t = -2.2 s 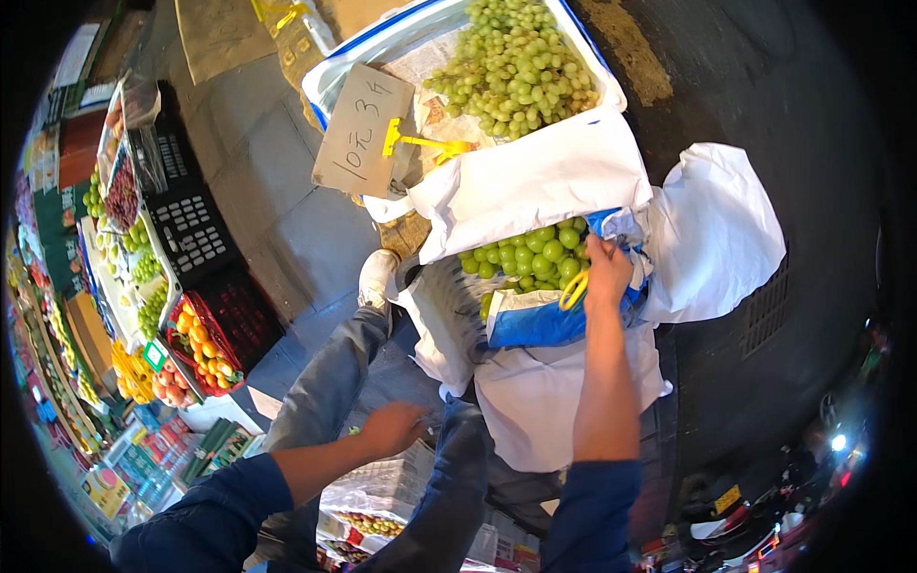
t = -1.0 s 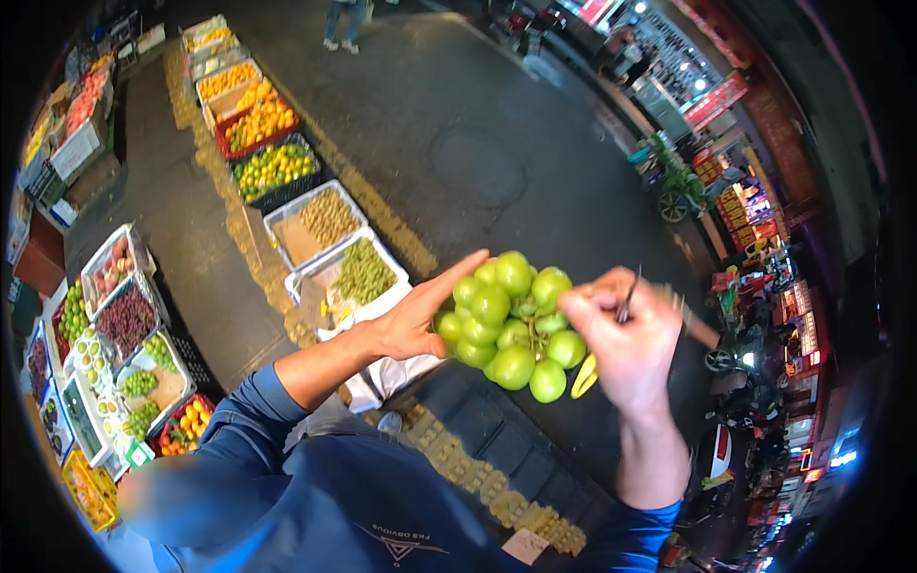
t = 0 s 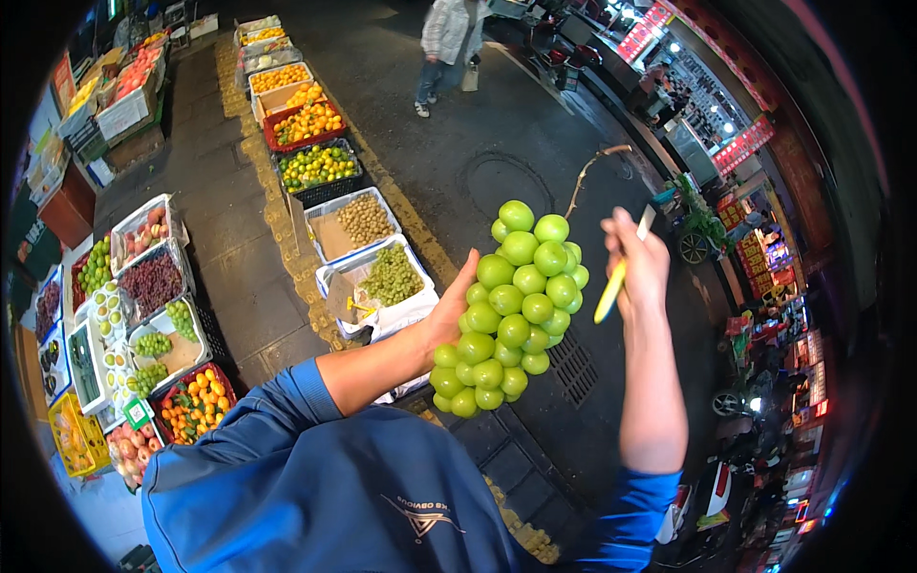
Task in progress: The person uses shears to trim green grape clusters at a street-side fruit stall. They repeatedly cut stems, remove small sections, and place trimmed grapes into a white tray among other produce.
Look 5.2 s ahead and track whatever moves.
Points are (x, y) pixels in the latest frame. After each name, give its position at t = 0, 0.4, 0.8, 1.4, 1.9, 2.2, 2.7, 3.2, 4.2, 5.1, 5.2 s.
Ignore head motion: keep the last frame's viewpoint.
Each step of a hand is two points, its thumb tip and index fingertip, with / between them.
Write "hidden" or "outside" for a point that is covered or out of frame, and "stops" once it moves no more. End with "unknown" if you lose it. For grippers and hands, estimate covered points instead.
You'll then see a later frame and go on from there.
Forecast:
large green grape bunch: (510, 309) (486, 281) (478, 293) (383, 344) (381, 366) (395, 366) (420, 365) (319, 340) (132, 313) (136, 296) (136, 296)
yellow and blue shears: (623, 266) (499, 437) (522, 429) (503, 324) (500, 352) (513, 374) (540, 329) (346, 235) (127, 288) (132, 271) (131, 272)
small green grape bunch: (148, 378) (148, 378) (148, 378) (148, 378) (148, 378) (148, 378) (148, 378) (148, 378) (148, 378) (150, 342) (148, 341)
left hand: (476, 248)/(539, 275) (440, 225)/(496, 245) (439, 235)/(493, 257) (370, 280)/(420, 311) (385, 306)/(414, 345) unknown
right hand: (619, 211)/(607, 225) (503, 413)/(489, 416) (502, 429)/(500, 412) (495, 333)/(495, 307) (493, 364)/(492, 348) (504, 383)/(507, 370) (533, 359)/(539, 311) (320, 233)/(325, 243) (129, 301)/(126, 299) (134, 285)/(135, 281) (134, 285)/(135, 281)

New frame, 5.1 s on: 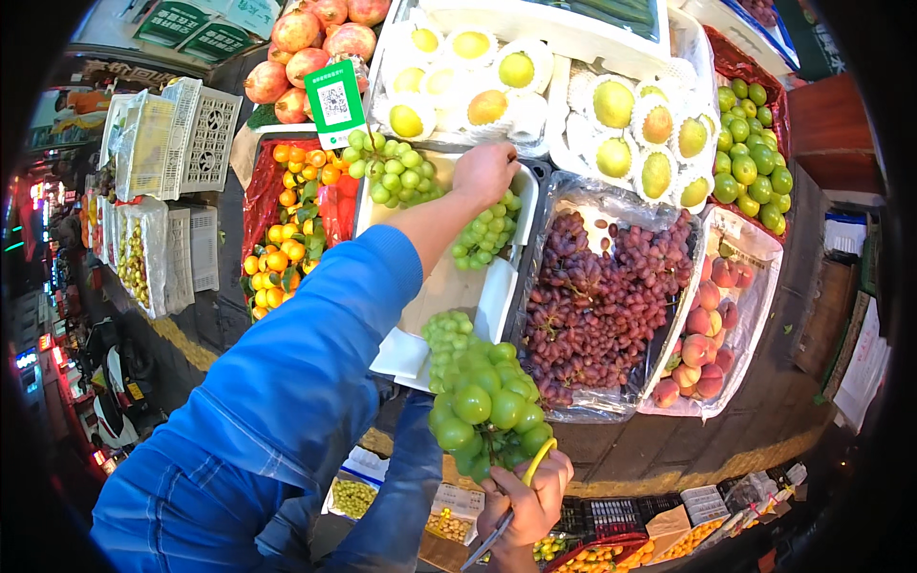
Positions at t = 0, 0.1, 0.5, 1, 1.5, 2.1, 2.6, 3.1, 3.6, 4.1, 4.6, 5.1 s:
large green grape bunch: (489, 408) (488, 409) (468, 396) (449, 259) (474, 198) (458, 185) stops
yellow and blue shears: (516, 501) (514, 503) (510, 503) (511, 307) (539, 184) (522, 174) (515, 230) (472, 301) (476, 305) (472, 293) (475, 301) (467, 310)
small green grape bunch: (487, 232) (486, 231) (429, 251) (344, 240) (358, 235) (368, 236) (373, 237) (378, 237) (398, 241) stops
left hand: (516, 164)/(510, 159) (517, 172)/(511, 168) (442, 282)/(439, 276) (378, 268)/(375, 265) (379, 229)/(374, 231) (380, 235)/(376, 235) (379, 240)/(375, 236) (372, 225)/(370, 223) (373, 228)/(367, 219) (462, 241)/(445, 233) (462, 231)/(447, 241) (405, 304)/(415, 304)
right hand: (474, 477)/(497, 471) (472, 478)/(495, 472) (474, 463)/(496, 460) (487, 300)/(487, 294) (518, 170)/(521, 177) (498, 163)/(509, 166) (487, 224)/(496, 230) (451, 292)/(451, 297) (451, 301)/(452, 306) (457, 296)/(480, 290) (464, 303)/(483, 296) (463, 327)/(483, 297)

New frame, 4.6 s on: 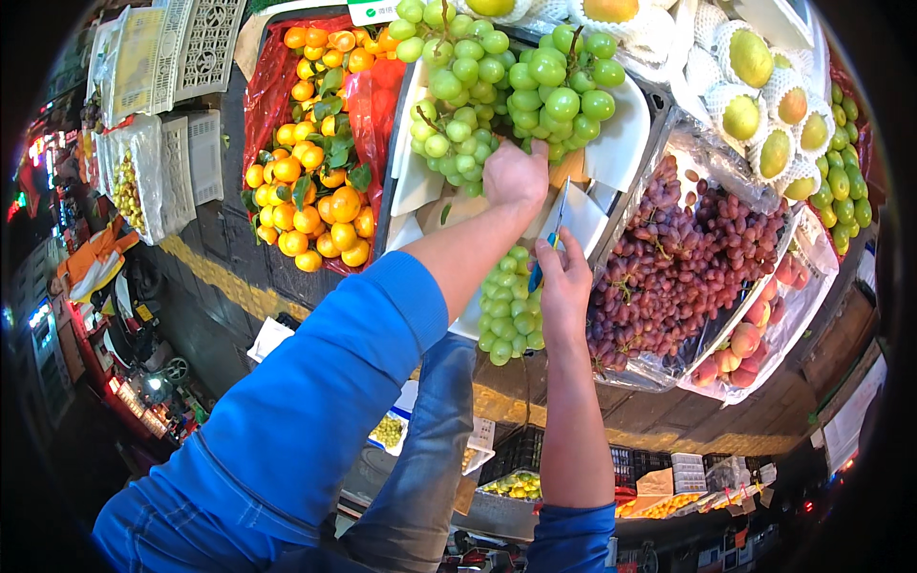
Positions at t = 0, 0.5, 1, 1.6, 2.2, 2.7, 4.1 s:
yellow and blue shears: (550, 238) (551, 257) (627, 126) (622, 124) (601, 187) (508, 125) (513, 112)
single green grape: hidden (459, 256) (390, 366) (345, 406) stops
left hand: (540, 146)/(516, 154) (465, 235)/(476, 234) (411, 364)/(406, 361) (358, 403)/(356, 399) stops
right hand: (539, 242)/(557, 231) (545, 280)/(569, 241) (626, 136)/(645, 126) (615, 136)/(636, 119) (589, 204)/(619, 176) (494, 134)/(516, 125) (496, 116)/(514, 108)

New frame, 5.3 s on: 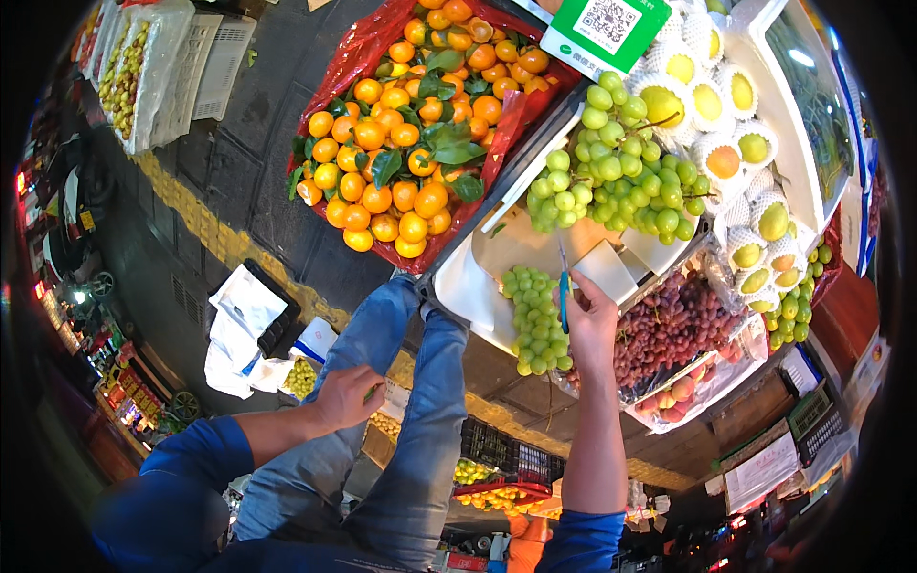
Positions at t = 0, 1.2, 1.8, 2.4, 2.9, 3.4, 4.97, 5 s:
yellow and blue shears: (565, 279) (535, 238) (533, 226) (543, 229) (544, 229) (531, 229) (538, 225) (540, 224)
right hand: (558, 294)/(568, 275) (519, 258)/(549, 245) (514, 245)/(548, 231) (523, 244)/(556, 230) (527, 246)/(555, 229) (516, 242)/(544, 226) (523, 240)/(553, 226) (523, 240)/(552, 225)

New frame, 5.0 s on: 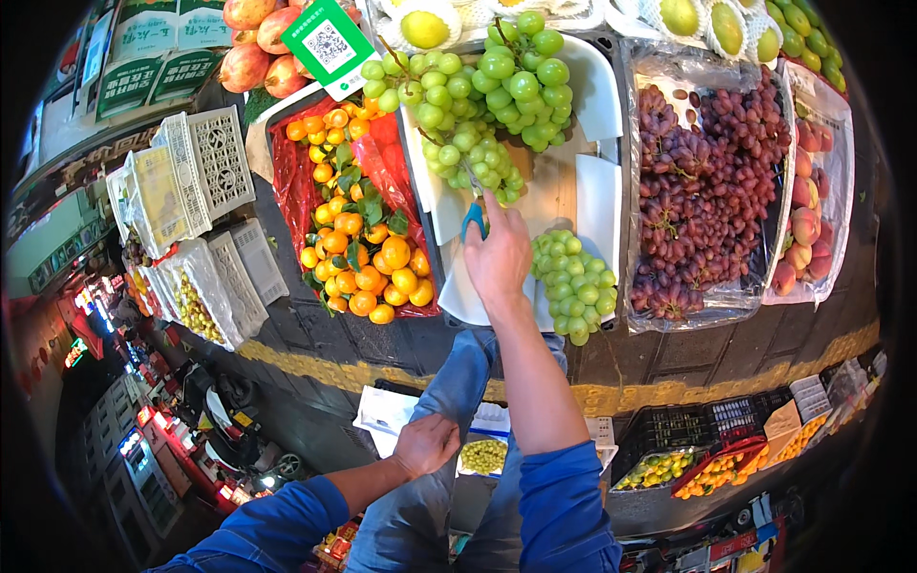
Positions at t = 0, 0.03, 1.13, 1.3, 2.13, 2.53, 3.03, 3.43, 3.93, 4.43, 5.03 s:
yellow and blue shears: (476, 203) (478, 202) (480, 207) (486, 206) (508, 216) (485, 162) (478, 150) (490, 145) (532, 183) (454, 123) (542, 215)
small green grape bunch: (473, 159) (473, 159) (473, 159) (473, 159) (473, 159) (473, 159) (473, 159) (473, 159) (473, 159) (456, 158) (504, 194)
right hand: (476, 226)/(490, 193) (477, 226)/(490, 193) (469, 216)/(483, 193) (476, 220)/(490, 195) (495, 231)/(510, 205) (487, 169)/(502, 157) (484, 144)/(501, 142) (499, 141)/(501, 140) (522, 193)/(535, 163) (431, 128)/(462, 145) (519, 205)/(524, 222)

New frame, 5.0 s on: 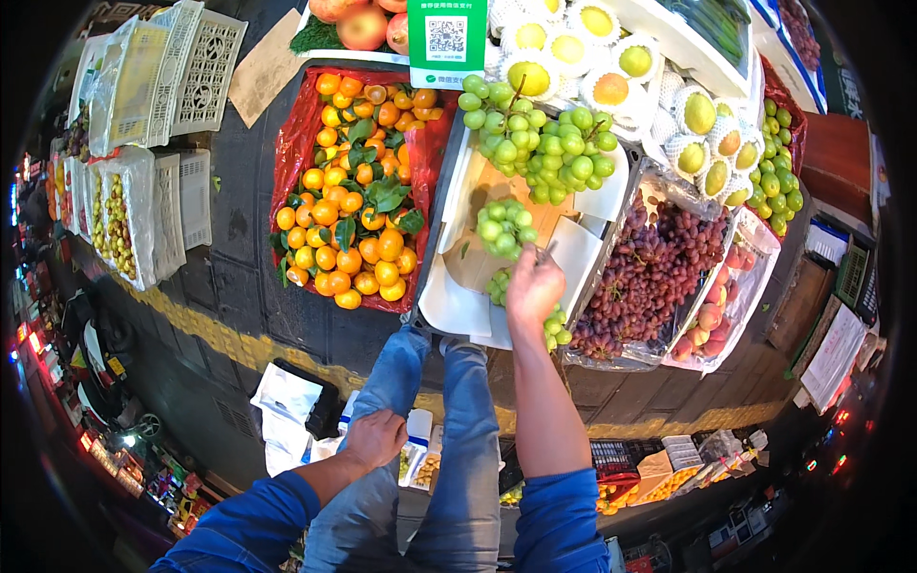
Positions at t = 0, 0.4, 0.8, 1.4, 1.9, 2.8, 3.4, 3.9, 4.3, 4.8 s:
yellow and blue shears: (543, 258) (604, 269) (622, 238) (609, 272) (503, 359) (448, 377) (447, 377) (448, 381) (449, 376) (439, 387)
small green grape bunch: (506, 228) (557, 236) (572, 222) (562, 236) (482, 296) (463, 296) (467, 295) (471, 306) (469, 306) (466, 297)
left hand: (405, 427)/(399, 427) (405, 428)/(400, 428) (406, 428)/(400, 428) (409, 427)/(406, 424) (478, 237)/(482, 226) (478, 229)/(480, 225) (448, 234)/(453, 230) (518, 245)/(522, 240) (516, 241)/(519, 236) (417, 289)/(417, 282)
right hand: (531, 245)/(523, 258) (589, 253)/(579, 255) (627, 219)/(616, 228) (596, 250)/(586, 265) (490, 340)/(492, 330) (440, 356)/(446, 347) (442, 356)/(449, 346) (443, 357)/(451, 348) (443, 357)/(452, 348) (429, 378)/(446, 359)

